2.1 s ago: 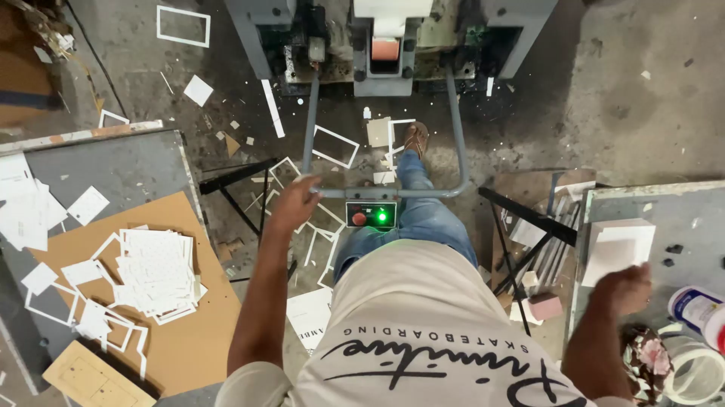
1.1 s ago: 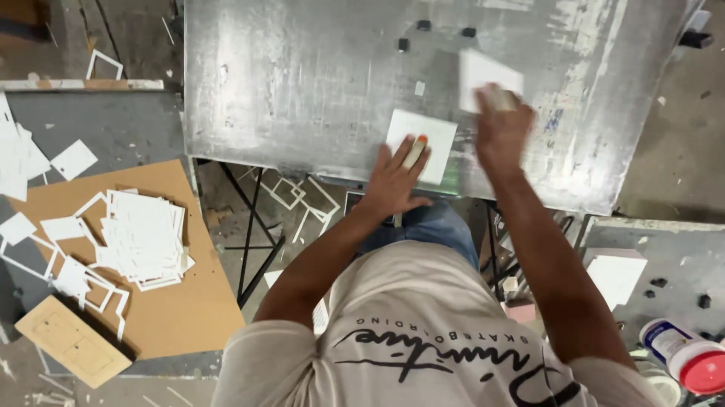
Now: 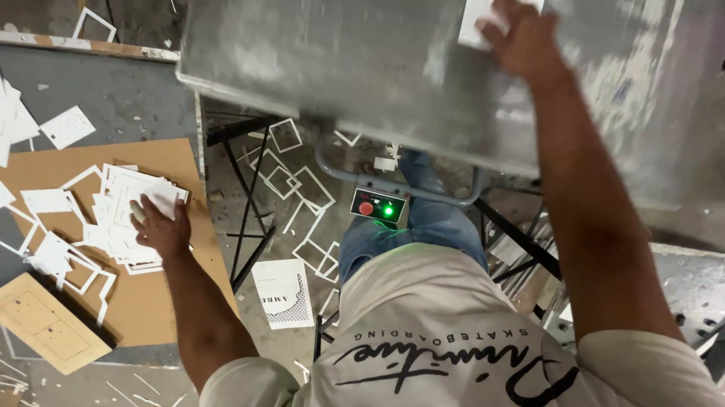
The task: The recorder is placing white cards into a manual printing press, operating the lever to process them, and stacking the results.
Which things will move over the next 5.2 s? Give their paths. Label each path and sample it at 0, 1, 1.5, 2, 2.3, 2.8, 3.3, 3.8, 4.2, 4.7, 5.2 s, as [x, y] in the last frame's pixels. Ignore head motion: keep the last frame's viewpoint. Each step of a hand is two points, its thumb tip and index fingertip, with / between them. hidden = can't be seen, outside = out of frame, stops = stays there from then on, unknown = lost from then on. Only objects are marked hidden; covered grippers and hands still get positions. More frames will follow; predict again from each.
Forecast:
white card: [149, 203] [165, 210] [165, 210] [165, 210] [165, 210] [165, 210] hidden hidden hidden hidden hidden
white card: [498, 14] hidden hidden [514, 18] [478, 102] [389, 163] [157, 202] stops
white card: hidden [626, 290] [643, 307] outside [663, 133] [485, 82] [477, 74] hidden hidden hidden hidden
white card: hidden hidden hidden hidden hidden hidden hidden hidden hidden [629, 295] [658, 308]
left hand: [184, 203]/[144, 197] [330, 192]/[324, 174] [366, 174]/[366, 157] [523, 85]/[525, 37] [497, 160]/[490, 100] [374, 184]/[395, 163] [158, 205]/[145, 196] [214, 198]/[183, 185] [315, 205]/[310, 186] [327, 187]/[326, 170] [390, 165]/[396, 148]
right hand: [480, 28]/[497, 4] [605, 288]/[607, 291] [660, 317]/[657, 320] outside [666, 164]/[664, 158] [468, 116]/[468, 94] [459, 111]/[461, 80] [600, 3]/outside [573, 252]/[634, 265] [608, 297]/[602, 301] [664, 315]/[656, 320]

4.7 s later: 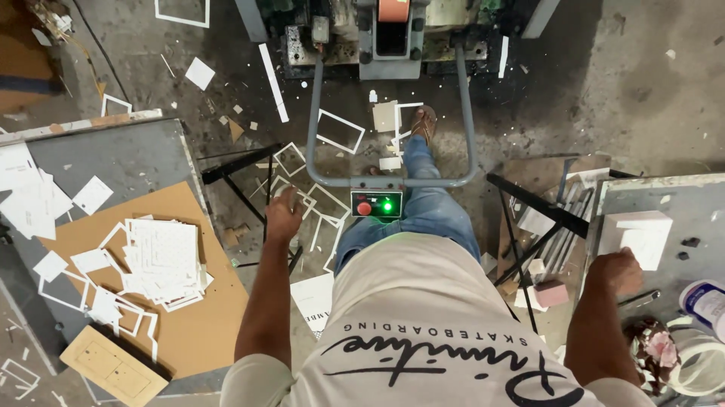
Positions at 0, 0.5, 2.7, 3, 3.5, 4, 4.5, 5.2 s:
white card: [641, 245] [675, 253] hidden hidden hidden hidden [419, 28] [365, 159]
white card: hidden hidden hidden hidden [641, 240] [606, 245] [538, 183] [408, 65]
left hand: [299, 202]/[294, 186] [332, 168]/[334, 151] [200, 238]/[170, 234] [272, 224]/[258, 208] [302, 207]/[296, 192] [322, 179]/[321, 162] [440, 84]/[428, 30] [345, 187]/[356, 163]
right hand: [619, 252]/[615, 258] [680, 259]/[677, 266] unknown

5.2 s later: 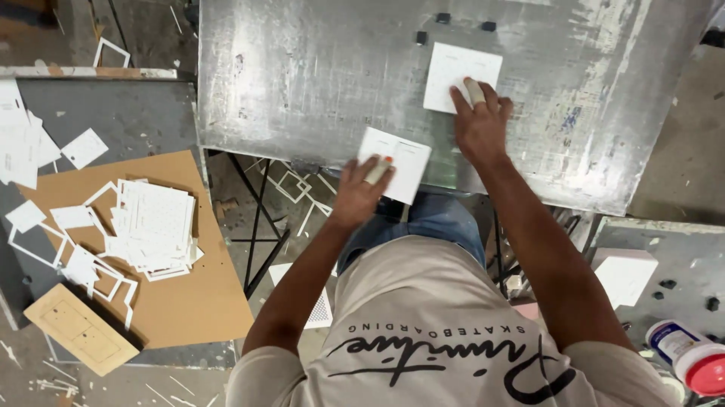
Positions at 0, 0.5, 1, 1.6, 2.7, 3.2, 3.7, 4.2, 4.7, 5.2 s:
white card: [392, 164] [148, 205] [158, 220] [158, 220] [158, 220] [158, 220] [158, 220] hidden hidden hidden
white card: [462, 80] [449, 70] hidden hidden hidden [446, 137] [292, 154] [149, 219] [156, 219] [156, 219]
white card: hidden hidden hidden [623, 292] outside [557, 104] [449, 73] [446, 61] hidden hidden
left hand: [373, 190]/[389, 168] [149, 212]/[131, 203] [221, 215]/[190, 200] [319, 214]/[317, 197] unknown
right hand: [463, 112]/[455, 91] [436, 109]/[451, 65] unknown

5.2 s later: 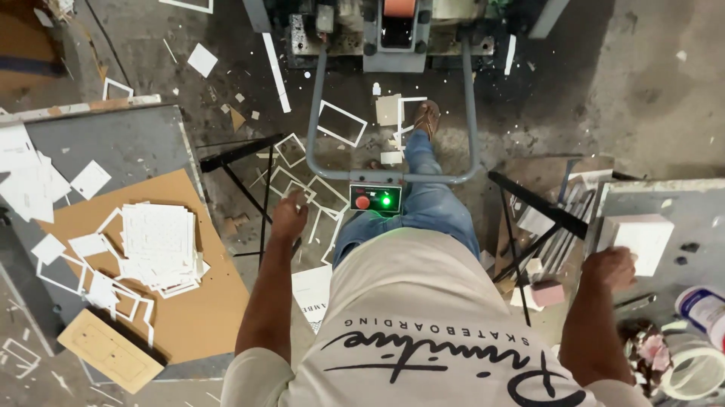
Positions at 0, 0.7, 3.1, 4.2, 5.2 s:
white card: hidden hidden [165, 230] [150, 229] [150, 229]
white card: [640, 246] [638, 246] hidden hidden [413, 104]
white card: hidden hidden hidden [647, 235] [494, 60]
left hand: [304, 207]/[300, 191] [323, 183]/[323, 166] [180, 236]/[149, 234] [304, 167]/[303, 153] [433, 166]/[423, 111]
right hand: [602, 252]/[610, 259] [609, 256]/[616, 258] [472, 36]/outside [620, 241]/[644, 241] [502, 97]/[499, 70]

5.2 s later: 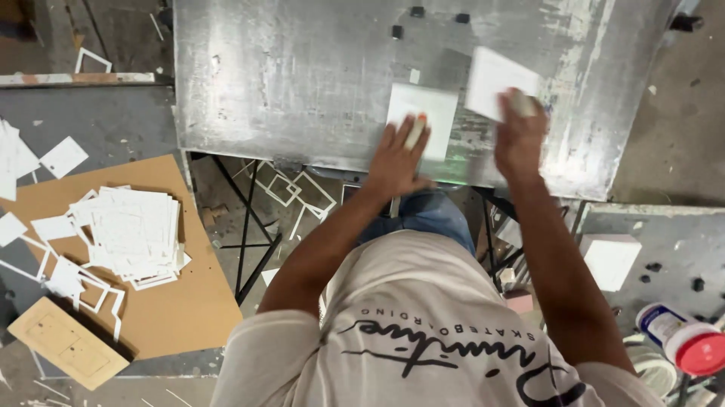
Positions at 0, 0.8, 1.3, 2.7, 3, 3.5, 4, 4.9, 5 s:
white card: [421, 121] [119, 165] [110, 224] [124, 220] stops
white card: [502, 87] [399, 56] hidden hidden [427, 22] [422, 44] stops
white card: hidden hidden hidden [633, 270] [681, 194] [686, 177] [604, 255] [587, 259] [618, 272]
left hand: [432, 181]/[426, 127] [165, 188]/[153, 172] [153, 235]/[117, 231] [324, 166]/[327, 149] [429, 93]/[441, 55] [442, 108]/[427, 55] [444, 108]/[426, 57] [445, 114]/[423, 58] [443, 118]/[422, 62]
right hand: [502, 120]/[501, 95] [403, 94]/[415, 51] unknown

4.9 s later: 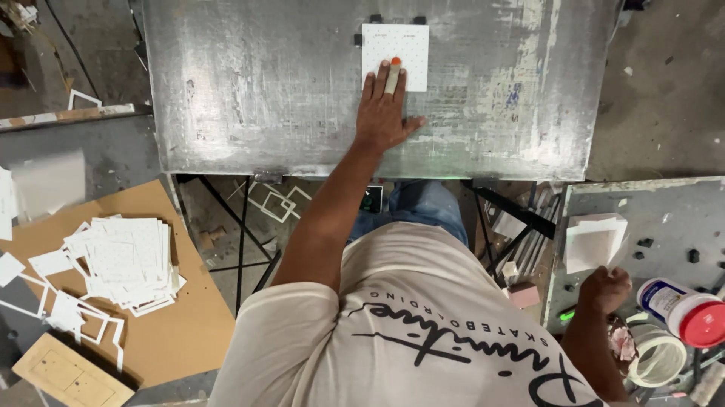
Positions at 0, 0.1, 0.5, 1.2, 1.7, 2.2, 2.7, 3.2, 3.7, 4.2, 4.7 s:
white card: [395, 58] [395, 58] [400, 62] [379, 150] [264, 149] [87, 243] [125, 253] stops
white card: [591, 249] [624, 259] [661, 272] [657, 164] [557, 126] [503, 101] [498, 116] stops
left hand: [427, 121]/[401, 71] [426, 125]/[400, 74] [425, 122]/[407, 74] [368, 178]/[380, 163] [258, 175]/[261, 156] [133, 252]/[94, 254] [182, 224]/[159, 215] [340, 139]/[340, 129] [380, 90]/[387, 77] [380, 91]/[383, 84] [380, 88]/[383, 86]
right hand: [605, 270]/[611, 271] [616, 275]/[624, 275] [649, 287]/[662, 286] [646, 197]/[672, 192] [558, 154]/[580, 146] [516, 134]/[521, 120] [510, 138]/[514, 124] [507, 124]/[514, 111] [502, 124]/[506, 117] stops

